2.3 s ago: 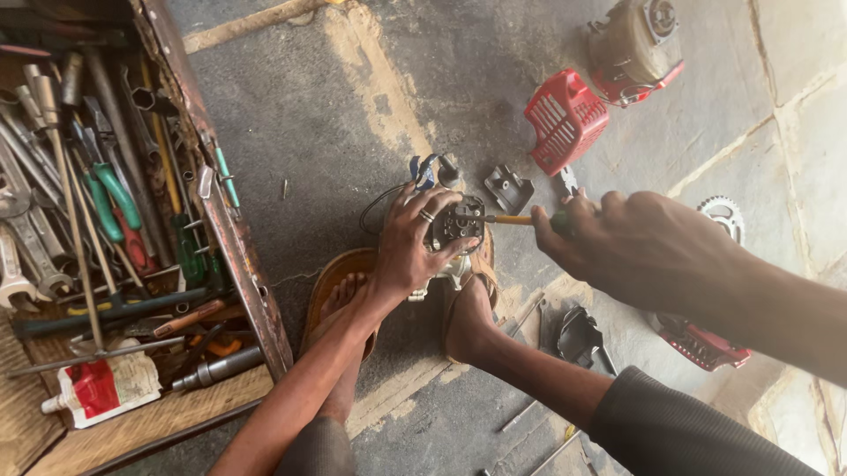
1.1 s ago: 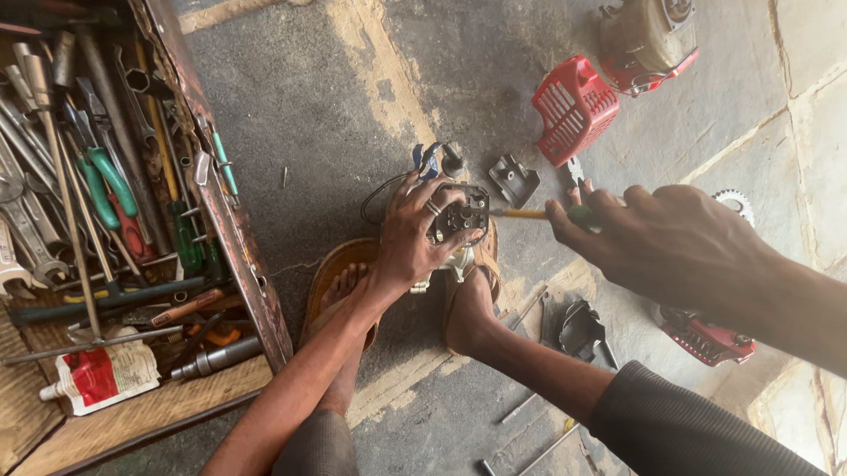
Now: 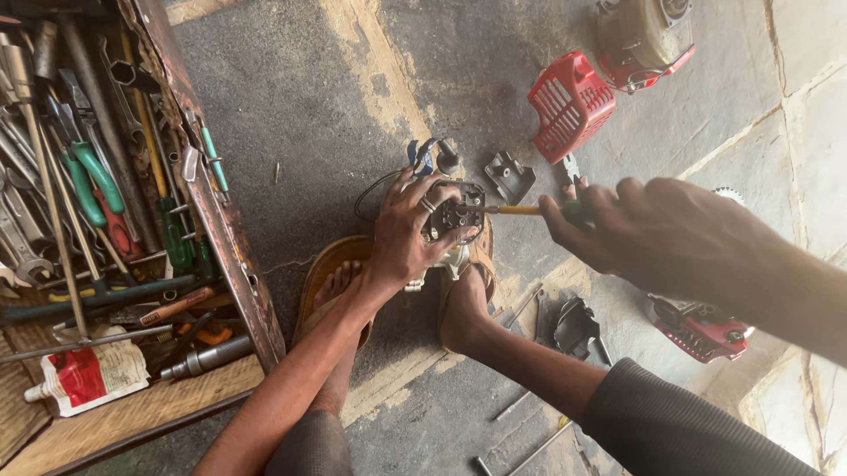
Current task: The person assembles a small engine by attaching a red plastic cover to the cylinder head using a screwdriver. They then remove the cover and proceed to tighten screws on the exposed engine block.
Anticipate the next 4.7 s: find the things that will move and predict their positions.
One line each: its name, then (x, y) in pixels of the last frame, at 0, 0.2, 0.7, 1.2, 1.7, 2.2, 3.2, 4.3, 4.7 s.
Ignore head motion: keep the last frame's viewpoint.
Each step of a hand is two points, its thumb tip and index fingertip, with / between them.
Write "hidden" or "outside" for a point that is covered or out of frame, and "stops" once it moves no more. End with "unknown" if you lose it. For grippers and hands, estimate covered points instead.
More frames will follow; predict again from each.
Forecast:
small metal engine: (438, 223) (435, 225) (433, 224) (435, 221) (429, 213) (435, 219) (477, 146) (486, 170) (489, 184)
yellow-shaft screwdriver with green handle: (537, 210) (521, 210) (510, 209) (501, 206) (518, 209) (583, 277) (544, 283) stops
left hand: (472, 234)/(455, 197) (471, 233)/(452, 198) (470, 230)/(450, 198) (468, 228)/(451, 194) (464, 226)/(448, 173) (470, 245)/(450, 164) (448, 205)/(488, 167) (505, 221)/(490, 179) (492, 202)/(467, 190)
right hand: (452, 238)/(434, 245) (463, 271)/(438, 275) (462, 272)/(442, 275) (520, 235)/(524, 237) (549, 222)/(538, 224) (593, 294)/(595, 282) (537, 325)/(540, 304) (563, 313)/(561, 304) (551, 254)/(548, 247)

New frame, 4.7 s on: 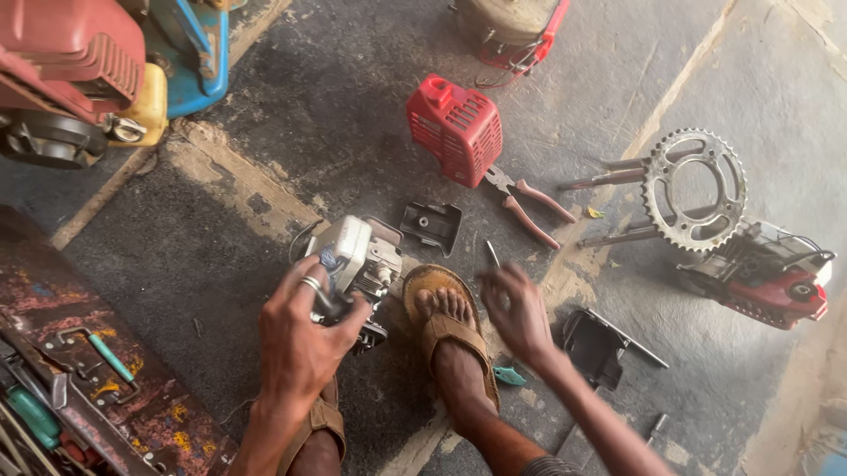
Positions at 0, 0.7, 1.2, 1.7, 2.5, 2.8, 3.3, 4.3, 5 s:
small metal engine: (349, 274) (340, 288) (329, 299) (294, 325) (280, 332) (283, 329) (295, 321) (310, 309) (311, 308)
red vented plastic cover: (455, 130) (450, 134) (442, 285) (374, 310) (371, 295) (371, 290) (388, 282) (411, 270) (406, 270)
left hand: (356, 293)/(333, 289) (387, 365)/(317, 291) (367, 361)/(301, 319) (340, 400)/(252, 336) (340, 396)/(239, 344) (340, 393)/(238, 344) (350, 388)/(250, 324) (361, 384)/(270, 314) (362, 385)/(270, 314)
right hand: (485, 284)/(481, 276) (448, 171)/(470, 93) (467, 304)/(429, 245) (388, 325)/(326, 301) (376, 295)/(317, 276) (384, 288)/(312, 260) (384, 310)/(324, 257) (408, 313)/(349, 286) (409, 313)/(353, 287)

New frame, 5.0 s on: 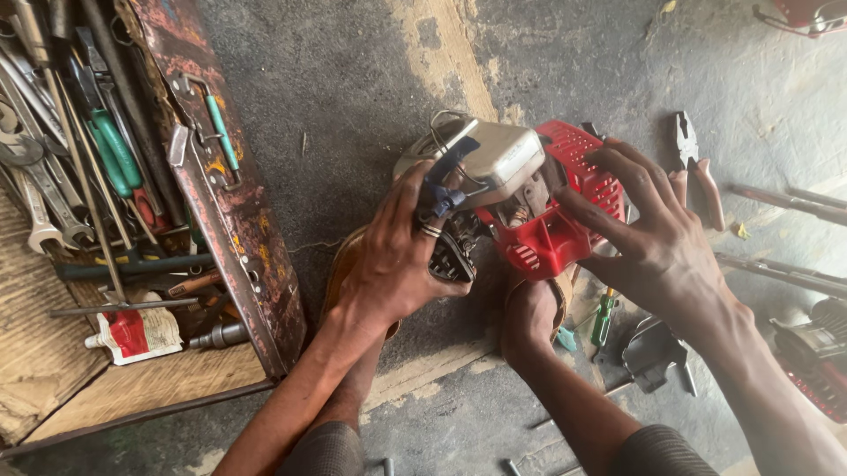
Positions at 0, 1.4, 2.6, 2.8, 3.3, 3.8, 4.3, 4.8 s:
small metal engine: (474, 193) (476, 192) (436, 190) (432, 191) (433, 188) (430, 188) (433, 190) (431, 195)
red vented plastic cover: (564, 205) (576, 190) (499, 200) (495, 201) (505, 198) (477, 210) (495, 201) (496, 209)
left hand: (467, 293)/(446, 178) (473, 288)/(452, 179) (430, 288)/(406, 160) (452, 275)/(399, 157) (456, 276)/(400, 155) (474, 272)/(390, 151) (467, 268)/(399, 153) (468, 279)/(401, 160)
right hand: (578, 259)/(556, 203) (588, 234)/(549, 192) (518, 245)/(482, 166) (479, 265)/(474, 162) (665, 112)/(680, 66) (474, 138)/(469, 103) (581, 185)/(622, 119) (582, 171)/(646, 100)

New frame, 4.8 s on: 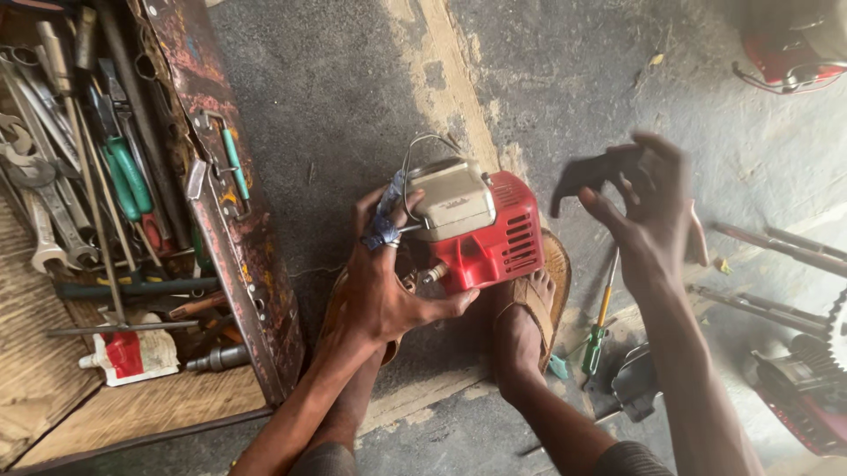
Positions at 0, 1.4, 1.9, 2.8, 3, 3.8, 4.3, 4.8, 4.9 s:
red vented plastic cover: (500, 238) (515, 217) (514, 210) (510, 222) (525, 228) (517, 197) (513, 189) stops
small black plastic cover: (598, 175) (460, 226) (464, 224) (461, 215) (474, 220) (464, 220) (459, 216) stops
left hand: (471, 303)/(412, 189) (470, 304)/(397, 181) (471, 294)/(408, 180) (462, 277)/(415, 166) (476, 285)/(414, 167) (477, 283)/(411, 171) stops
right hand: (580, 205)/(638, 142) (468, 287)/(483, 221) (485, 278)/(481, 213) (612, 378)/(627, 366) (637, 376)/(645, 368) (491, 258)/(480, 240) (493, 249)/(476, 244) (500, 252)/(478, 233) (494, 243)/(468, 231)

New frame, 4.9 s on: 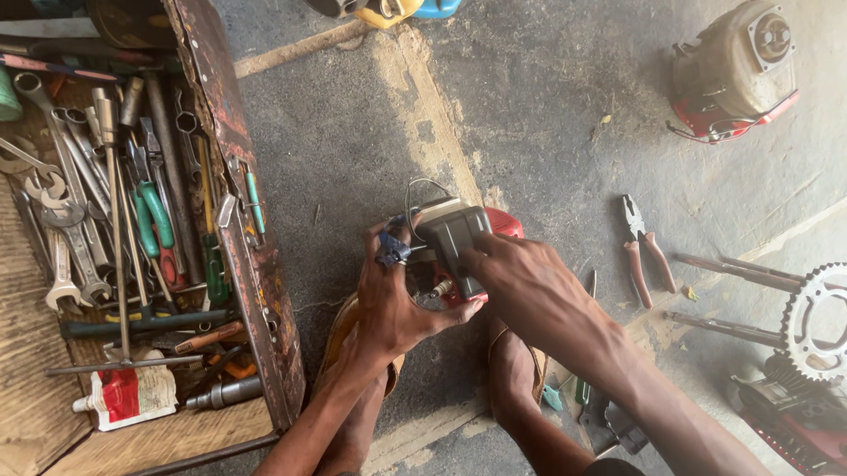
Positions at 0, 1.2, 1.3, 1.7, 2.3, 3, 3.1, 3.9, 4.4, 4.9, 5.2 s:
red vented plastic cover: (502, 226) (509, 265) (509, 264) (508, 256) stops
teal T-handle hex key: (553, 395) (553, 395) (553, 395) (565, 405) (573, 335) (548, 309) (541, 315) (539, 310) stops
right hand: (488, 273)/(465, 264) (547, 328)/(558, 314) (514, 314)/(525, 294) (525, 328)/(531, 292) (590, 338)/(588, 327) (561, 316)/(553, 303) (550, 326)/(540, 309) (540, 319)/(547, 283) (554, 315)/(559, 272) (556, 321)/(563, 267) (545, 305)/(560, 255)

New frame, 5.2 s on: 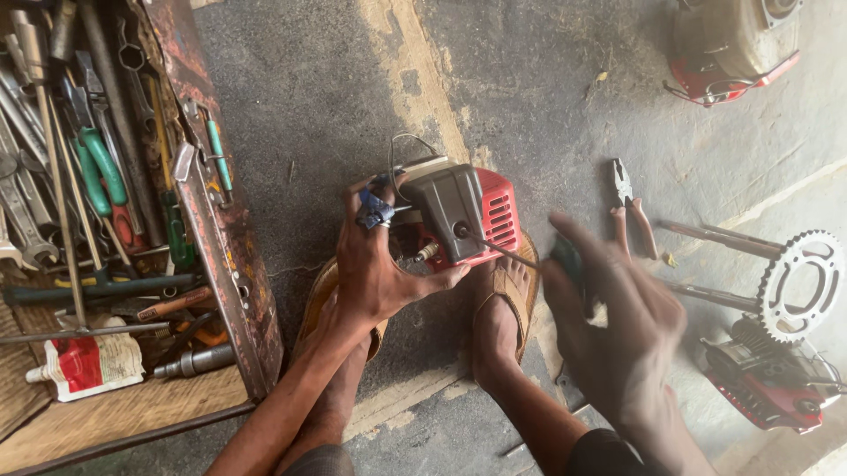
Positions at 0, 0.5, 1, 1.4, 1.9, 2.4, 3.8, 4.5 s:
teal T-handle hex key: (535, 266) (532, 267) (523, 277) (526, 265) (515, 279) (522, 254) (515, 270) (518, 251)
right hand: (540, 266)/(561, 211) (540, 280)/(548, 229) (533, 286)/(536, 226) (530, 283)/(537, 224) (525, 316)/(528, 243) (540, 286)/(529, 237) (527, 308)/(538, 246) (523, 300)/(538, 242)

